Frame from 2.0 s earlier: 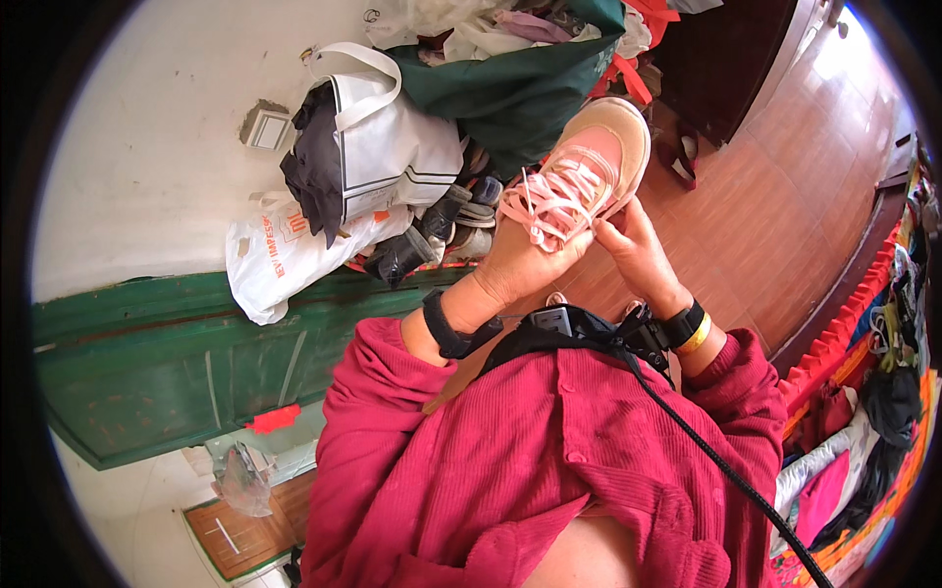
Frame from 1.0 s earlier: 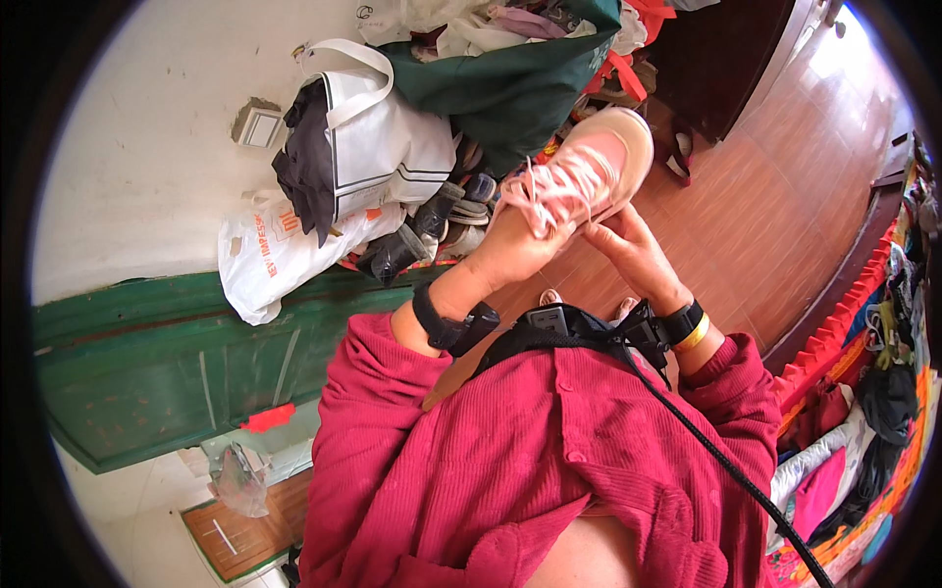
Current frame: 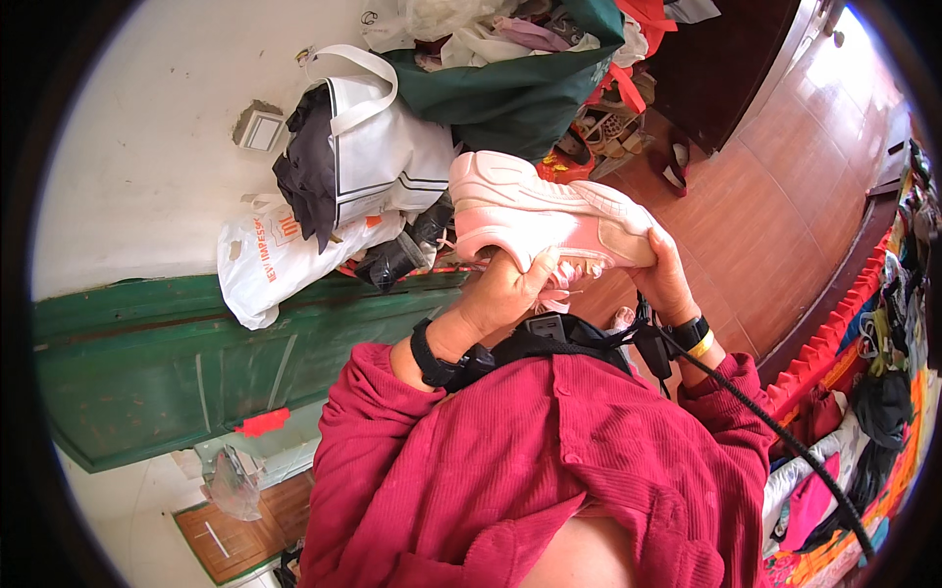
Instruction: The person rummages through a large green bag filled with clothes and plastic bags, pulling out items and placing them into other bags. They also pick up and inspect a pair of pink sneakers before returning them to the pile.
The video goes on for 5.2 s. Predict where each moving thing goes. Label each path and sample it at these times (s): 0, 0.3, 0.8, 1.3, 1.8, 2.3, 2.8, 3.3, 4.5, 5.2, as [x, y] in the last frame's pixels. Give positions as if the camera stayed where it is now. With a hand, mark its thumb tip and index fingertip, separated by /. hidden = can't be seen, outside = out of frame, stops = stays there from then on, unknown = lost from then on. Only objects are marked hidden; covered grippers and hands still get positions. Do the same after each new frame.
pink sneaker: [548, 218] [557, 228] [568, 253] [584, 229] [651, 216] [646, 224] [636, 227] [622, 210] [611, 243] [373, 334]
left hand: [556, 253]/[565, 244] [571, 289]/[579, 258] [538, 229]/[561, 254] [507, 189]/[557, 202] [602, 236]/[614, 232] [583, 226]/[597, 225] [601, 270]/[599, 257] [586, 235]/[586, 229] [577, 297]/[573, 269] [383, 346]/[387, 343]
right hand: [656, 224]/[620, 203] [649, 211]/[612, 206] [647, 216]/[607, 217] [649, 245]/[606, 210] [666, 231]/[636, 195] [646, 245]/[628, 202] [658, 227]/[628, 201] [628, 266]/[631, 206] [635, 225]/[605, 226] [602, 237]/[588, 228]

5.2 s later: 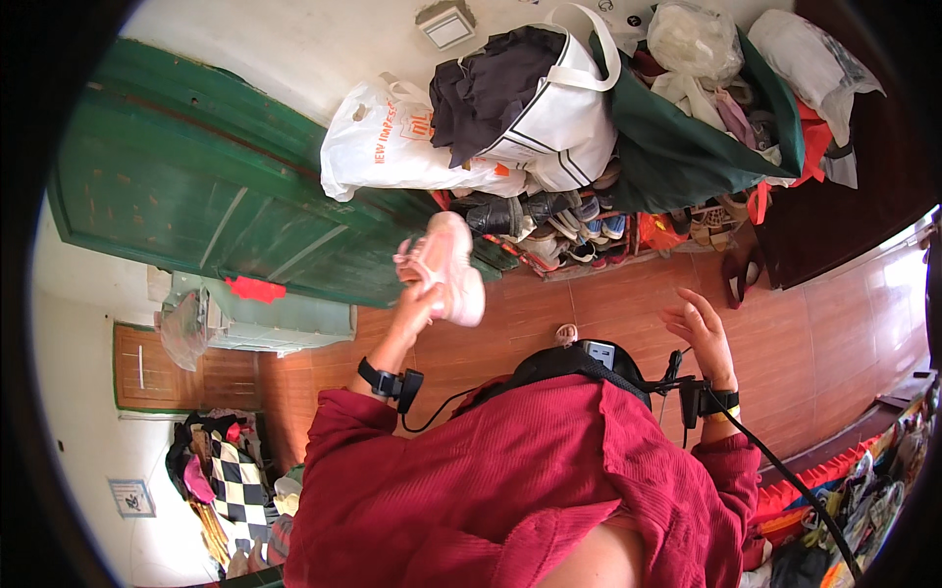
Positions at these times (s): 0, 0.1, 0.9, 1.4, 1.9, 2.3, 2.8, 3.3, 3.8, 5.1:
pink sneaker: [446, 268] [420, 255] [435, 191] [431, 201] stops
left hand: [441, 284]/[443, 284] [421, 268]/[423, 268] [423, 172]/[424, 173] [415, 185]/[414, 188] [492, 238]/[480, 212] [484, 223]/[482, 201] [471, 219]/[469, 210] [459, 221]/[458, 203] [509, 226]/[508, 219] [633, 190]/[637, 193]
right hand: [692, 304]/[681, 290] [695, 307]/[685, 292] [694, 340]/[689, 328] [679, 331]/[674, 321] [687, 335]/[681, 324] [699, 352]/[694, 339] [728, 380]/[727, 367] [745, 410]/[747, 395] [742, 431]/[751, 418] [712, 450]/[711, 446]

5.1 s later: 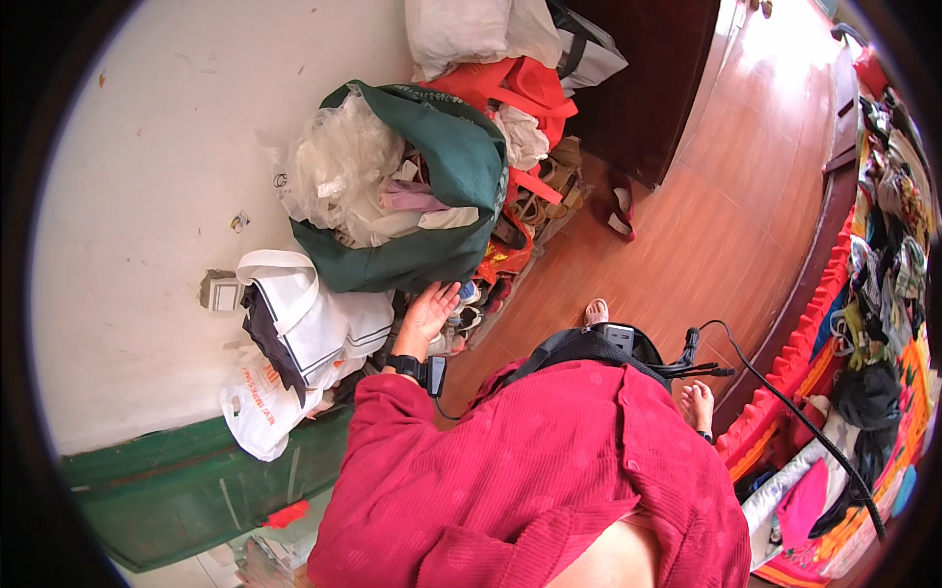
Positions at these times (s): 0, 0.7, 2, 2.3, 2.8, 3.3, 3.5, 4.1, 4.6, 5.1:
small white plastic bundle: hidden hidden [388, 242] [388, 242] [388, 242] [388, 242] [388, 242] [384, 238] [360, 254] hidden
left hand: [434, 283]/[441, 278] [425, 292]/[405, 281] [429, 308]/[455, 276] [431, 321]/[444, 281] [390, 278]/[376, 248] [365, 268]/[357, 239] [358, 267]/[348, 239] [399, 247]/[387, 243] [375, 271]/[364, 259] [428, 260]/[419, 232]
right hand: [694, 385]/[692, 380] [739, 317]/[734, 315] [775, 163]/[766, 153] [526, 171]/[484, 146] [470, 277]/[459, 273] [469, 279]/[461, 274] [471, 282]/[459, 273] [488, 285]/[469, 272] [483, 288]/[472, 271] [490, 275]/[478, 276]

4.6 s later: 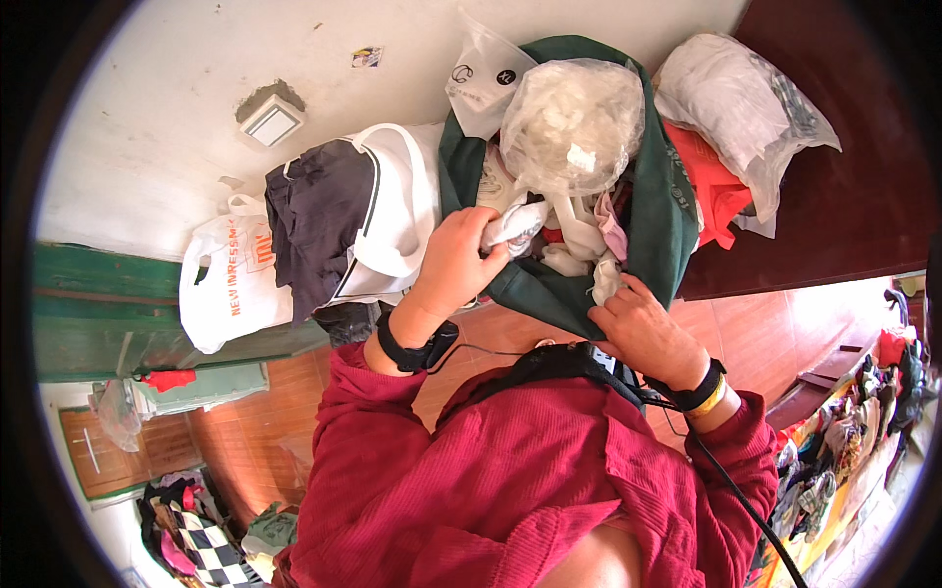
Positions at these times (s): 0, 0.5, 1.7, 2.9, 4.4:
large green bag: [574, 206] [584, 206] [603, 237] [613, 239] [619, 249]
lilac cloth: [611, 228] [611, 228] [611, 228] [631, 185] [638, 175]
left hand: [505, 248]/[501, 225] [577, 288]/[597, 261] [602, 239]/[626, 233] [582, 210]/[597, 208] [560, 229]/[579, 205]
right hand: [598, 344]/[603, 325] [627, 347]/[616, 339] [664, 351]/[656, 341] [669, 365]/[664, 358] [665, 366]/[651, 355]

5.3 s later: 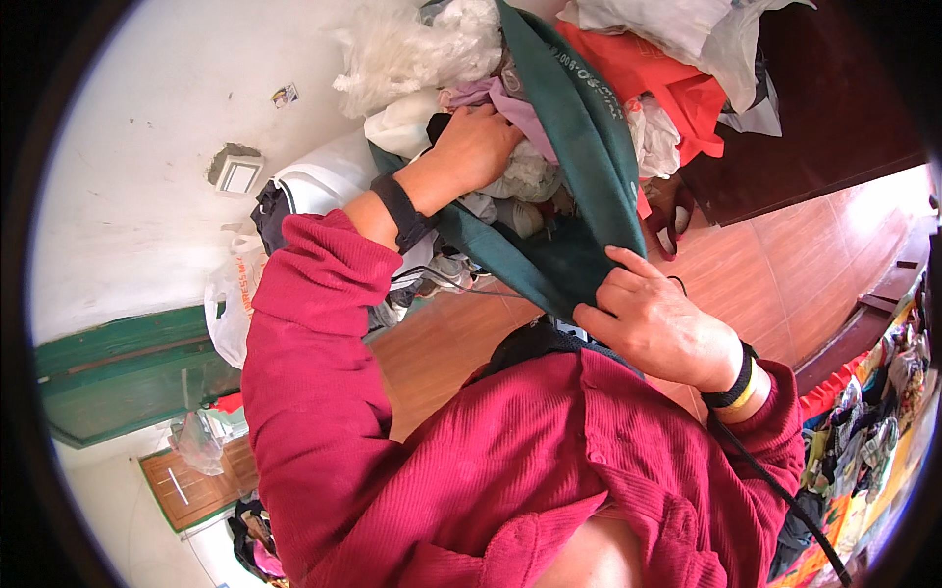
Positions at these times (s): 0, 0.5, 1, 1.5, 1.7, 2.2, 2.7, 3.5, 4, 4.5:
large green bag: [552, 191] [554, 204] [559, 203] [555, 213] [558, 216] [583, 216] [581, 201] [565, 193] [554, 165] [514, 151]
lilac cloth: [515, 110] [530, 130] stops
left hand: [498, 149]/[521, 135] [508, 210]/[520, 203] [533, 235]/[547, 223] [510, 191]/[543, 188] [512, 203]/[542, 200] [543, 242]/[551, 225] [561, 257]/[567, 246] [545, 226]/[565, 189] [561, 277]/[589, 231] [406, 195]/[400, 186]
right hand: [611, 328]/[591, 318] [601, 342]/[584, 325] [603, 338]/[589, 320] [606, 328]/[591, 310] [604, 348]/[589, 330] [625, 339]/[613, 320] [613, 336]/[602, 317] [636, 313]/[630, 302] [631, 309]/[620, 294] [709, 254]/[708, 224]

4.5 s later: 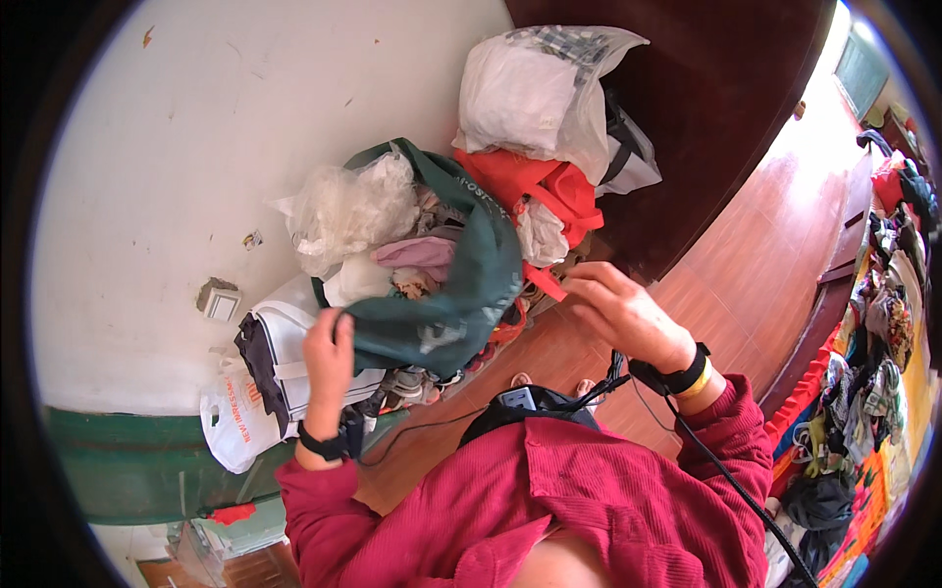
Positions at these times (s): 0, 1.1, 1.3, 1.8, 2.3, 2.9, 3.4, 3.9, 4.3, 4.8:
large green bag: [434, 272] [466, 264] stops
white plastic bag of checkered clothes: [537, 96] [537, 96] [537, 96] [540, 90] [546, 90] [480, 91] [400, 113] [422, 173] [410, 147] [410, 147]
red tote bag: [545, 198] [545, 198] [545, 198] [545, 198] [545, 198] [545, 198] [545, 198] [544, 183] [554, 171] [541, 158]
left hand: [350, 321]/[346, 314] [392, 237]/[378, 208] [471, 179]/[465, 125] [579, 131]/[589, 85] [557, 90]/[593, 74] [466, 108]/[465, 103] [362, 143]/[364, 133] [394, 220]/[392, 214] [535, 190]/[542, 186] [486, 137]/[489, 135]
right hand: [584, 313]/[572, 290] [655, 271]/[651, 255] [643, 257]/[639, 239] [645, 241]/[638, 229] [647, 215]/[637, 206] [652, 213]/[643, 205] [588, 206]/[583, 170] [574, 161]/[565, 159] [573, 152]/[562, 150] [568, 140]/[560, 133]

